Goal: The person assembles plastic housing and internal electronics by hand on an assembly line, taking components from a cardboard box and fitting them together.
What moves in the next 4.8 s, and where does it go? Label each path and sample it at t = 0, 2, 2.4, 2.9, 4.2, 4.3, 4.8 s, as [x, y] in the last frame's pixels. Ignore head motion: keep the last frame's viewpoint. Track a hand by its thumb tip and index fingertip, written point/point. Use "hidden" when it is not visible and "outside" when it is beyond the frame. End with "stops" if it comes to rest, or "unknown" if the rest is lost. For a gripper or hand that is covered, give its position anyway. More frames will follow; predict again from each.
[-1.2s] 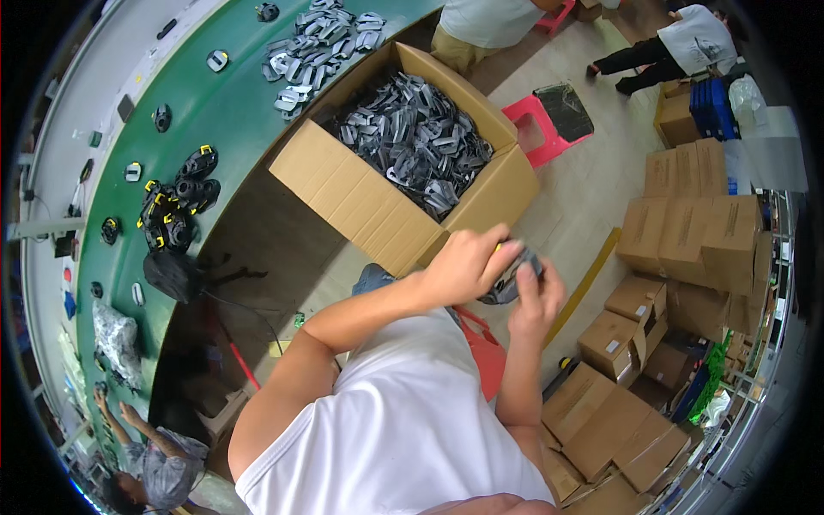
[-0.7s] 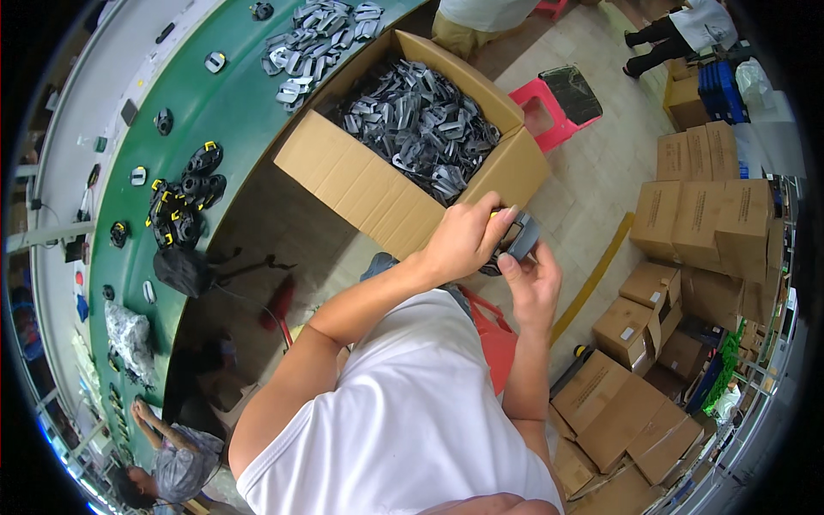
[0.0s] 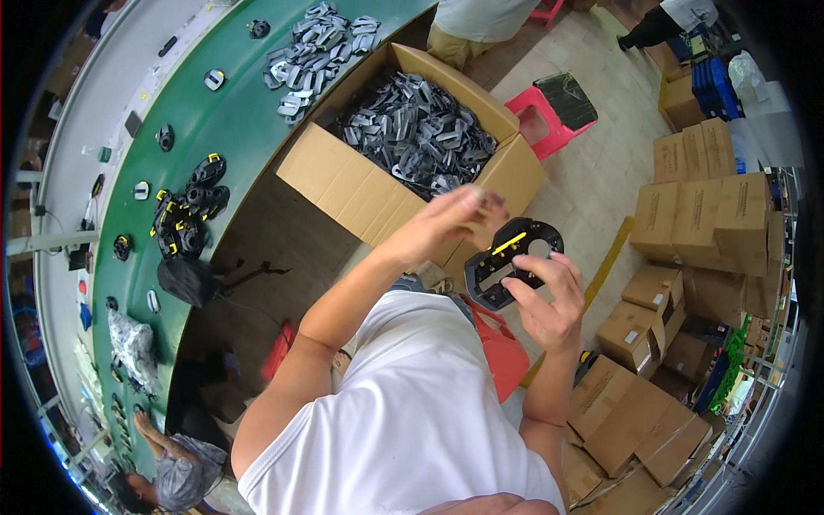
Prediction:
black and yellow housing with grey cover: [512, 261] [530, 263] [479, 228] [493, 239] [149, 159] stops
black and yellow housing: hidden hidden hidden hidden [199, 182] [199, 182] [203, 164]
left hand: [485, 214]/[514, 203] [503, 240]/[498, 232] [457, 195]/[476, 205] [468, 214]/[467, 227] [197, 222]/[202, 224] [200, 221]/[204, 222] [197, 191]/[197, 192]
right hand: [524, 286]/[517, 282] [519, 264]/[520, 249] [492, 244]/[493, 236] [516, 234]/[499, 233] [196, 136]/[213, 120] [218, 145]/[228, 127] [230, 163]/[225, 147]

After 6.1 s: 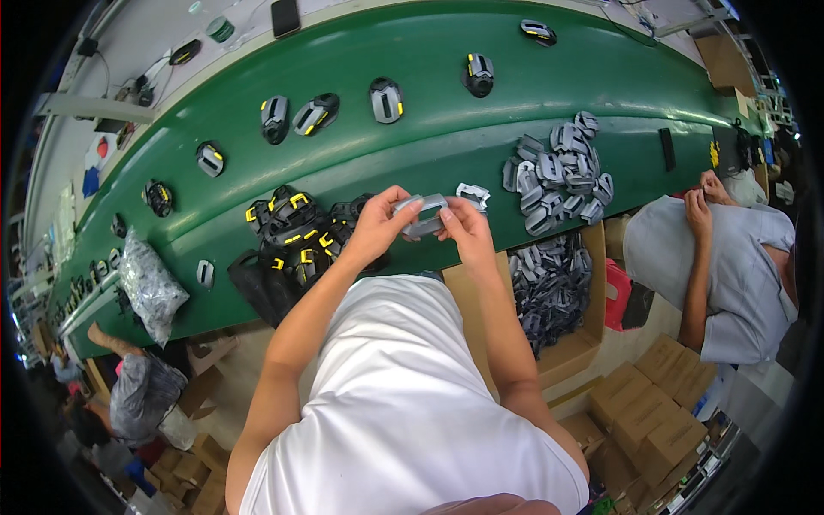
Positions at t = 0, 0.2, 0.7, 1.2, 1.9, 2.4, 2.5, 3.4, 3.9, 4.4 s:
black and yellow housing: [384, 210] [383, 210] [383, 210] [383, 210] [383, 210] [383, 210] [383, 210] [392, 201] [398, 200] [397, 216]
grey slotted plastic cover: [424, 216] [432, 227] [422, 264] [428, 262] [426, 260] [415, 253] [418, 254] [452, 227] [422, 186] [416, 197]
left hand: [422, 205]/[423, 206] [427, 222]/[431, 231] [422, 226]/[419, 235] [422, 219]/[425, 233] [416, 228]/[416, 242] [405, 227]/[410, 241] [405, 231]/[410, 245] [392, 218]/[391, 179] [423, 216]/[377, 173] [405, 214]/[388, 183]
right hand: [443, 216]/[440, 203] [456, 211]/[445, 212] [426, 230]/[427, 243] [430, 223]/[434, 244] [436, 227]/[433, 248] [420, 241]/[422, 252] [424, 239]/[424, 252] [466, 219]/[461, 218] [439, 175]/[443, 168] [425, 198]/[420, 191]

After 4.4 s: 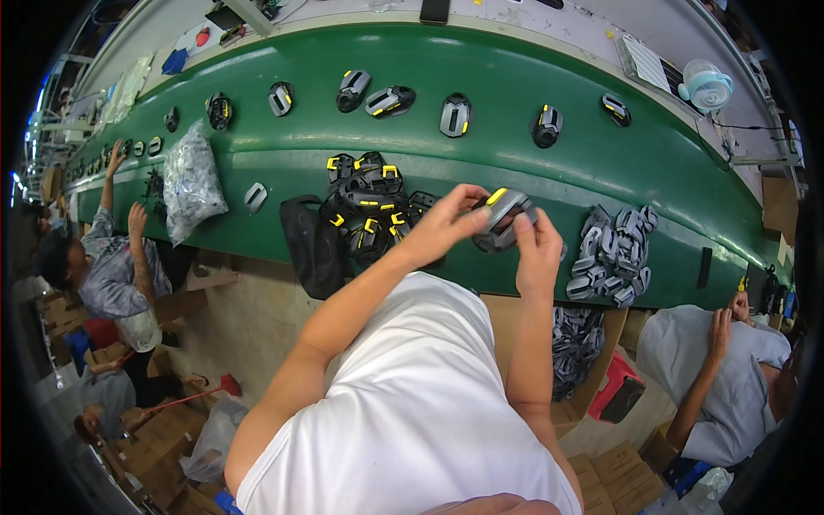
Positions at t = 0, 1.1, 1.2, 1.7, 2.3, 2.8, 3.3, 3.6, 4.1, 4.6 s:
black and yellow housing: [500, 219] [485, 243] [480, 240] [469, 261] [456, 262] [456, 144] [413, 76] stops
black and yellow housing: hidden hidden hidden [419, 211] [419, 211] [419, 211] [442, 210] [434, 173] [438, 156] [483, 183]
grey slotted plastic cover: hidden hidden hidden hidden hidden [502, 223] [502, 223] [506, 209] [498, 205] [497, 189]
left hand: [494, 222]/[487, 190] [475, 190]/[489, 193] [489, 200]/[489, 201] [488, 227]/[480, 229] [473, 234]/[460, 239] [475, 135]/[442, 137] [442, 230]/[456, 198] [444, 221]/[456, 210] [453, 172]/[448, 141] [483, 154]/[490, 161]
right hand: [517, 216]/[513, 208] [504, 274]/[501, 262] [499, 273]/[491, 261] [512, 246]/[502, 226] [488, 247]/[487, 227] [513, 216]/[522, 204] [504, 232]/[518, 206] [512, 205]/[509, 203] [505, 208]/[511, 203] [508, 191]/[515, 179]

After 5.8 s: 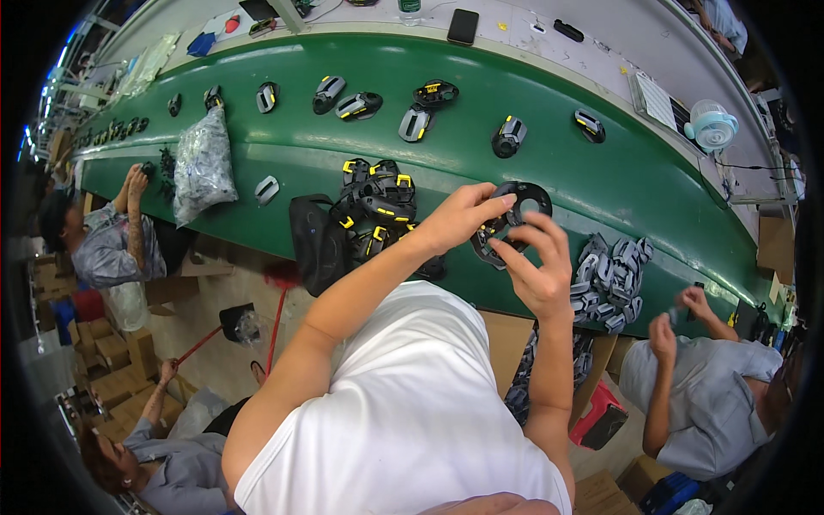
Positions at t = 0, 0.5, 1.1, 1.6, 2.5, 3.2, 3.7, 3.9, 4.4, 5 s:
black and yellow housing: [512, 224] [523, 227] [514, 223] [456, 119] [437, 127] stops
black and yellow housing: [429, 252] [429, 252] [429, 252] [429, 252] [463, 261] [460, 242] [472, 239] [479, 245] [487, 253] [502, 239]
grey slotted plastic cover: [504, 255] [504, 255] [504, 255] [504, 255] [497, 254] [496, 250] [478, 233] [484, 240] [495, 248] hidden
left hand: [514, 198]/[510, 211] [510, 208]/[504, 211] [496, 202]/[494, 216] [466, 127]/[437, 112] [463, 268]/[478, 262] [468, 228]/[468, 219] [462, 213]/[474, 222] [476, 222]/[478, 224] [491, 243]/[483, 229] [471, 191]/[489, 207]
right hand: [511, 258]/[505, 239] [523, 234]/[512, 223] [516, 233]/[509, 217] [533, 217]/[542, 209] [506, 243]/[494, 240] [508, 241]/[503, 242] [507, 220]/[505, 218] [506, 227]/[510, 221] [505, 239]/[501, 231] [503, 270]/[503, 258]

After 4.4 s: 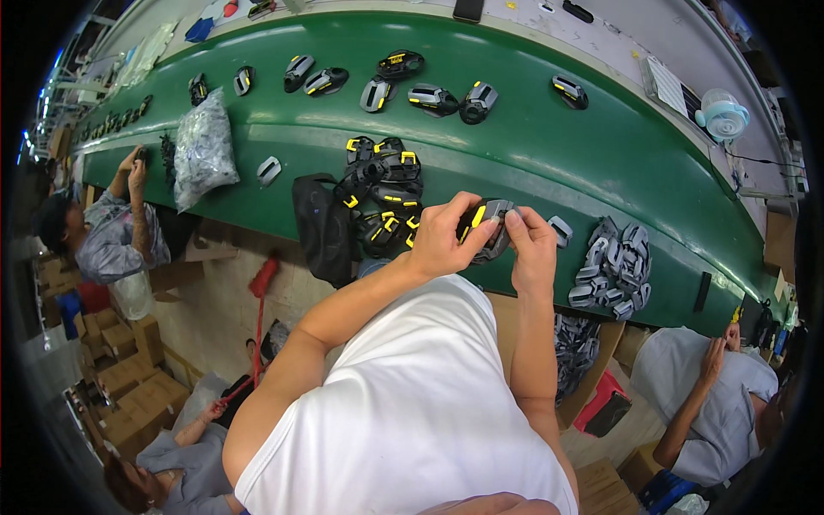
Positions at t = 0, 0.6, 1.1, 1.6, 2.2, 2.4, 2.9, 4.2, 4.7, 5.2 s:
black and yellow housing: [487, 229] [504, 212] [504, 214] [516, 225] [475, 152] [500, 103] [487, 102] stops
black and yellow housing: hidden [431, 238] [431, 238] [431, 238] [431, 238] [431, 238] [433, 239] [487, 207] [492, 200] [493, 204]
grey slotted plastic cover: hidden hidden hidden hidden hidden [526, 231] [526, 231] [515, 212] [507, 211] [517, 208]
left hand: [493, 221]/[486, 207] [472, 166]/[492, 183] [493, 202]/[481, 206] [491, 194]/[483, 218] [468, 160]/[468, 164] [446, 213]/[436, 194] [434, 252]/[453, 220] [492, 205]/[489, 199] [484, 196]/[488, 191] [489, 198]/[485, 201]
right hand: [509, 217]/[505, 209] [506, 250]/[506, 236] [507, 235]/[509, 216] [514, 236]/[507, 216] [505, 171]/[508, 176] [513, 124]/[535, 127] [520, 239]/[529, 218] [540, 209]/[539, 201] [533, 210]/[533, 209] [543, 210]/[541, 212]

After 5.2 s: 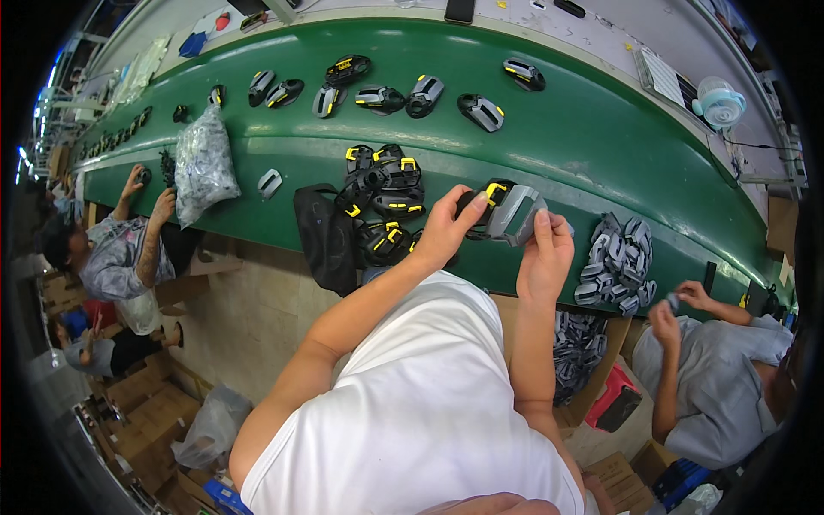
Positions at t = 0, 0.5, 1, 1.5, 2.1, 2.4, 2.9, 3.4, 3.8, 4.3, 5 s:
black and yellow housing: [493, 210] [501, 228] [503, 235] [502, 241] [484, 239] [478, 245] [482, 229] [477, 238] [473, 256] [488, 237] [483, 235]
grey slotted plastic cover: [516, 214] [511, 222] [512, 229] [509, 237] [488, 236] [484, 239] [482, 226] [483, 230] hidden hidden hidden
left hand: [488, 202]/[485, 205] [502, 224]/[497, 220] [508, 239]/[507, 218] [507, 246]/[503, 229] [498, 236]/[492, 222] [493, 244]/[485, 224] [497, 206]/[492, 206] [488, 257]/[490, 215] [476, 217]/[486, 233] [486, 209]/[481, 223] [475, 197]/[483, 212]
right hand: [543, 212]/[541, 214] [525, 223]/[518, 209] [528, 231]/[526, 213] [521, 239]/[522, 216] [517, 233]/[523, 197] [511, 243]/[500, 225] [511, 233]/[513, 203] [497, 254]/[501, 216] [497, 285]/[480, 273] [502, 244]/[505, 226] [503, 242]/[499, 222]

